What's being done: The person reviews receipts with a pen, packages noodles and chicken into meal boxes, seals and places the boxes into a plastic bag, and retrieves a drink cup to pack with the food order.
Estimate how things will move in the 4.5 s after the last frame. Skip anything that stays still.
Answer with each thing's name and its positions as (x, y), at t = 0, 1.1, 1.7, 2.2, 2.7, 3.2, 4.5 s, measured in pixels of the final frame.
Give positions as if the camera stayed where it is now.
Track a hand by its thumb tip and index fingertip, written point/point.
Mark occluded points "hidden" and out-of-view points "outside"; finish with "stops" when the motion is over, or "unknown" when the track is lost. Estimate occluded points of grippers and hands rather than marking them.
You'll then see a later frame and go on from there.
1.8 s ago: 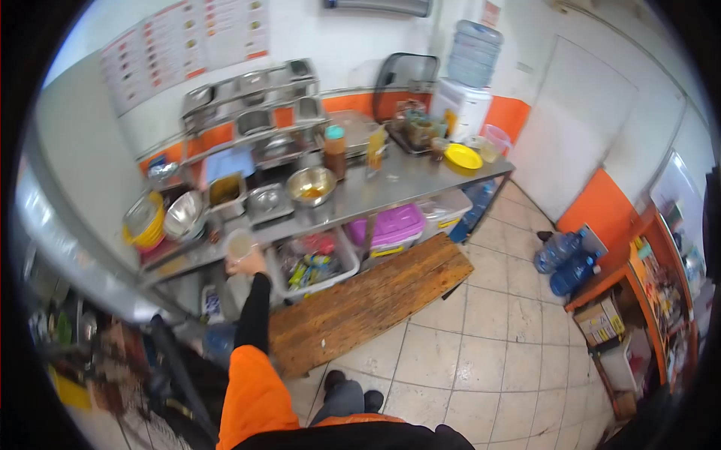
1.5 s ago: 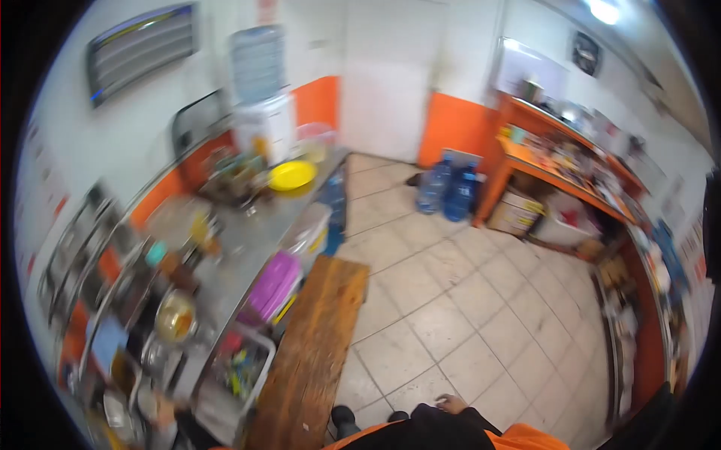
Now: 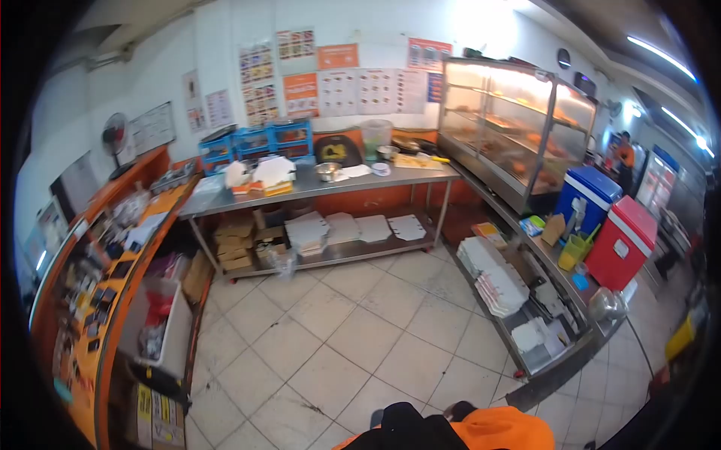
printed order receipt: hidden hidden hidden (378, 143) (287, 142) (244, 155) hidden
printed order receipt: hidden hidden hidden (385, 184) (298, 195) (261, 199) hidden
left hand: outside (316, 256)/(314, 256) (349, 196)/(347, 197) (384, 134)/(384, 134) (296, 139)/(297, 138) (251, 152)/(253, 152) (223, 183)/(224, 184)
right hand: (443, 417)/(446, 415) (505, 143)/(516, 140) (572, 87)/(575, 85) (386, 143)/(384, 144) (309, 149)/(308, 157) (265, 159)/(265, 160) (287, 179)/(291, 178)

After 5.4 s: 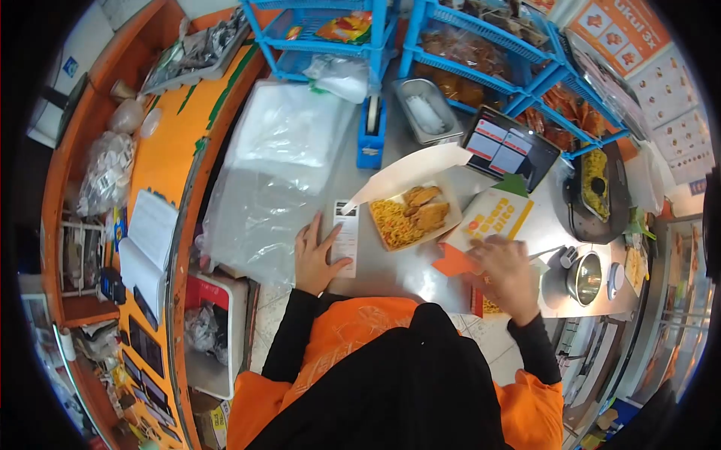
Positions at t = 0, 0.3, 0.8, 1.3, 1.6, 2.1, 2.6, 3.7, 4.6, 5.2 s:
printed order receipt: (345, 238) (344, 241) (345, 248) (345, 245) (343, 245) (342, 251) (343, 250) (343, 249) (343, 261) (343, 261)
thin brown pen: hidden hidden (358, 278) (366, 263) (375, 262) (388, 266) (395, 268) (353, 272) (342, 259) (346, 261)
meal box of noodles: (412, 216) (406, 215) (403, 203) stops
meal box of noodles: (484, 231) (477, 234) (471, 213) stops
meal box of noodles and chicken bites: (489, 301) (489, 301) (489, 301) (489, 301) (489, 301) (489, 301) (489, 301) (489, 301) (489, 301) (507, 287)
left hand: (347, 262)/(338, 224) (351, 270)/(337, 229) (348, 282)/(337, 239) (345, 283)/(326, 230) (345, 284)/(324, 228) (345, 284)/(323, 228) (346, 285)/(325, 230) (346, 284)/(326, 231) (336, 272)/(325, 243) (480, 285)/(472, 257)
right hand: (491, 261)/(484, 242) (453, 232)/(446, 219) (352, 276)/(350, 270) (348, 263)/(346, 258) (353, 260)/(350, 256) (367, 263)/(365, 261) (375, 263)/(372, 262) (345, 279)/(356, 275) (582, 266)/(586, 260) (557, 184)/(557, 178)

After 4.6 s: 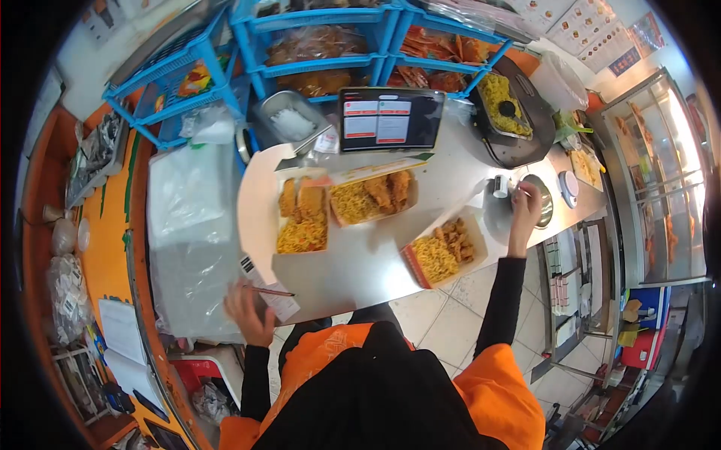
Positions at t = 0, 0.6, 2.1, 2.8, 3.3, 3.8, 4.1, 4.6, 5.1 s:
printed order receipt: (501, 187) hidden (473, 146) (483, 152) stops
clear plastic glove: hidden hidden hidden hidden (567, 188) (481, 256) (411, 272) (385, 269) (375, 241)
left hand: (271, 306)/(248, 284) (410, 261)/(390, 237) (397, 271)/(390, 246) (554, 217)/(546, 208) (569, 200)/(561, 190) (445, 252)/(450, 233) (374, 263)/(385, 245) (384, 267)/(386, 238) (368, 268)/(356, 249)
right hand: (515, 193)/(518, 185) (461, 125)/(458, 120) (476, 145)/(473, 138) (573, 150)/(576, 148) (583, 189)/(578, 183) (519, 234)/(491, 233) (463, 223)/(458, 217) (402, 290)/(394, 274) (415, 230)/(411, 217)

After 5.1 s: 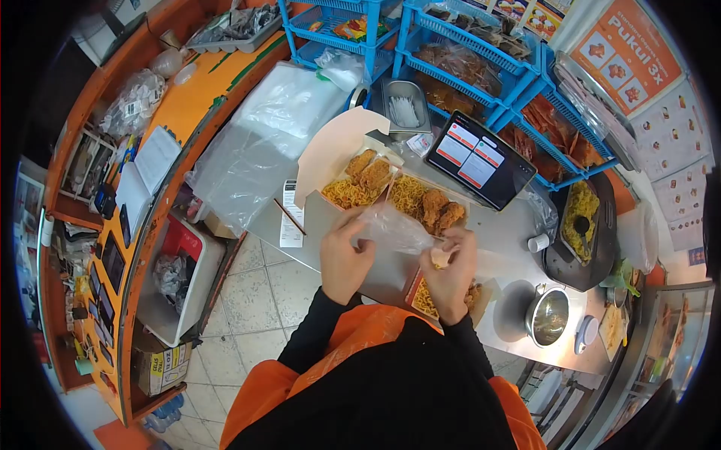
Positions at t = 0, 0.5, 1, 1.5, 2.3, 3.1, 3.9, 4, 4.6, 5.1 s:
clear plastic glove: (398, 229) (396, 239) (446, 211) (506, 204) (460, 203) (465, 211) (509, 199) (523, 198) (484, 293) (521, 222)
dark crispy fried chicken pieces: (443, 211) (443, 211) (443, 211) (443, 211) (437, 217) (451, 220) (483, 203) (502, 205) (464, 291) (455, 284)
left hand: (376, 246)/(379, 224) (445, 280)/(472, 261) (449, 256)/(455, 245) (500, 289)/(513, 279) (391, 233)/(394, 222) (399, 216)/(389, 193) (394, 216)/(386, 197) (389, 223)/(383, 207) (367, 251)/(366, 240) (334, 252)/(333, 244)
right hand: (435, 248)/(439, 233) (409, 266)/(394, 247) (496, 216)/(454, 186) (512, 188)/(507, 132) (449, 230)/(422, 210) (455, 225)/(441, 225) (482, 203)/(479, 175) (501, 209)/(496, 175) (451, 291)/(453, 272) (489, 226)/(484, 221)

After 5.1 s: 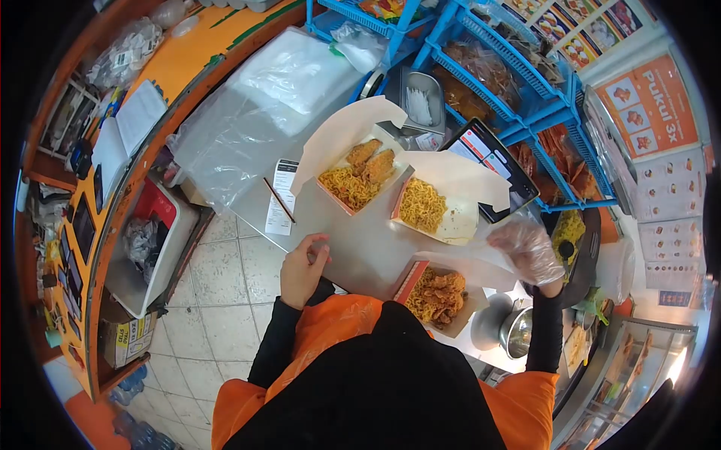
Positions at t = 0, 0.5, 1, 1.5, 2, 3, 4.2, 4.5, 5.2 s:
clear plastic glove: (526, 250) (389, 161) (386, 157) (408, 131) (462, 202) (470, 220) (468, 212) (510, 263) (470, 306)
golden fried chicken wings: (372, 161) (369, 155) (367, 150) (366, 129) (432, 213) (449, 219) stops
left hand: (328, 248)/(327, 239) (338, 209)/(333, 216) (345, 207)/(345, 225) (346, 205)/(347, 225) (334, 259)/(322, 282) (286, 210)/(277, 213) (272, 204)/(267, 199) (276, 206)/(270, 201) (280, 205)/(272, 201)
right hand: (495, 247)/(491, 242) (375, 171)/(358, 153) (383, 171)/(353, 153) (367, 140)/(351, 116) (444, 236)/(415, 213) (448, 226)/(443, 216) (449, 217)/(448, 214) (472, 264)/(466, 254) (443, 301)/(445, 285)

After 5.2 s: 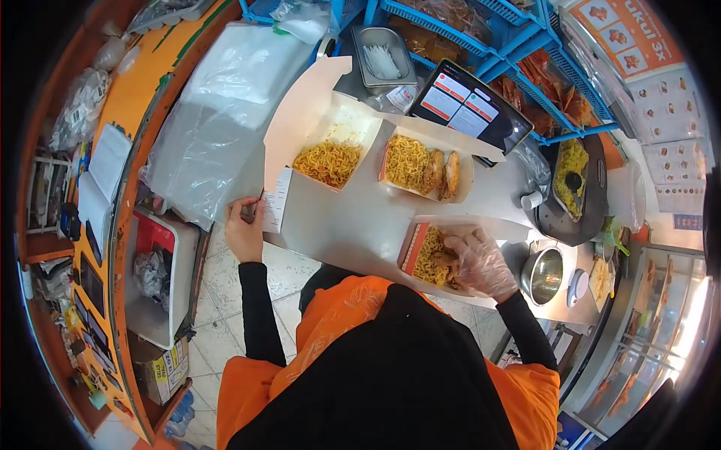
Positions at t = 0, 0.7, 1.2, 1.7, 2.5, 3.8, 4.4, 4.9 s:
printed order receipt: (276, 202) (276, 202) (276, 202) (286, 188) stops
thin brown pen: (260, 198) (263, 179) (257, 179) (267, 175) (259, 188) (267, 207) (259, 229) (312, 211)
clear plastic glove: (482, 262) (510, 265) (357, 121) (521, 257) (483, 253) (533, 154) stops
dark crispy fried chicken pieces: (454, 259) (485, 251) (414, 179) (342, 119) stops
left hand: (261, 202)/(252, 200) (261, 198)/(255, 197) (264, 200)/(262, 186) (287, 205)/(271, 186) (247, 228)/(227, 216) (296, 223)/(283, 222) (240, 239)/(238, 230) (269, 212)/(273, 179)
right hand: (453, 262)/(452, 245) (477, 255)/(483, 231) (338, 140)/(340, 128) (475, 253)/(475, 246) (434, 230)/(465, 211) (577, 186)/(586, 172) (249, 227)/(245, 230) (296, 202)/(293, 200)

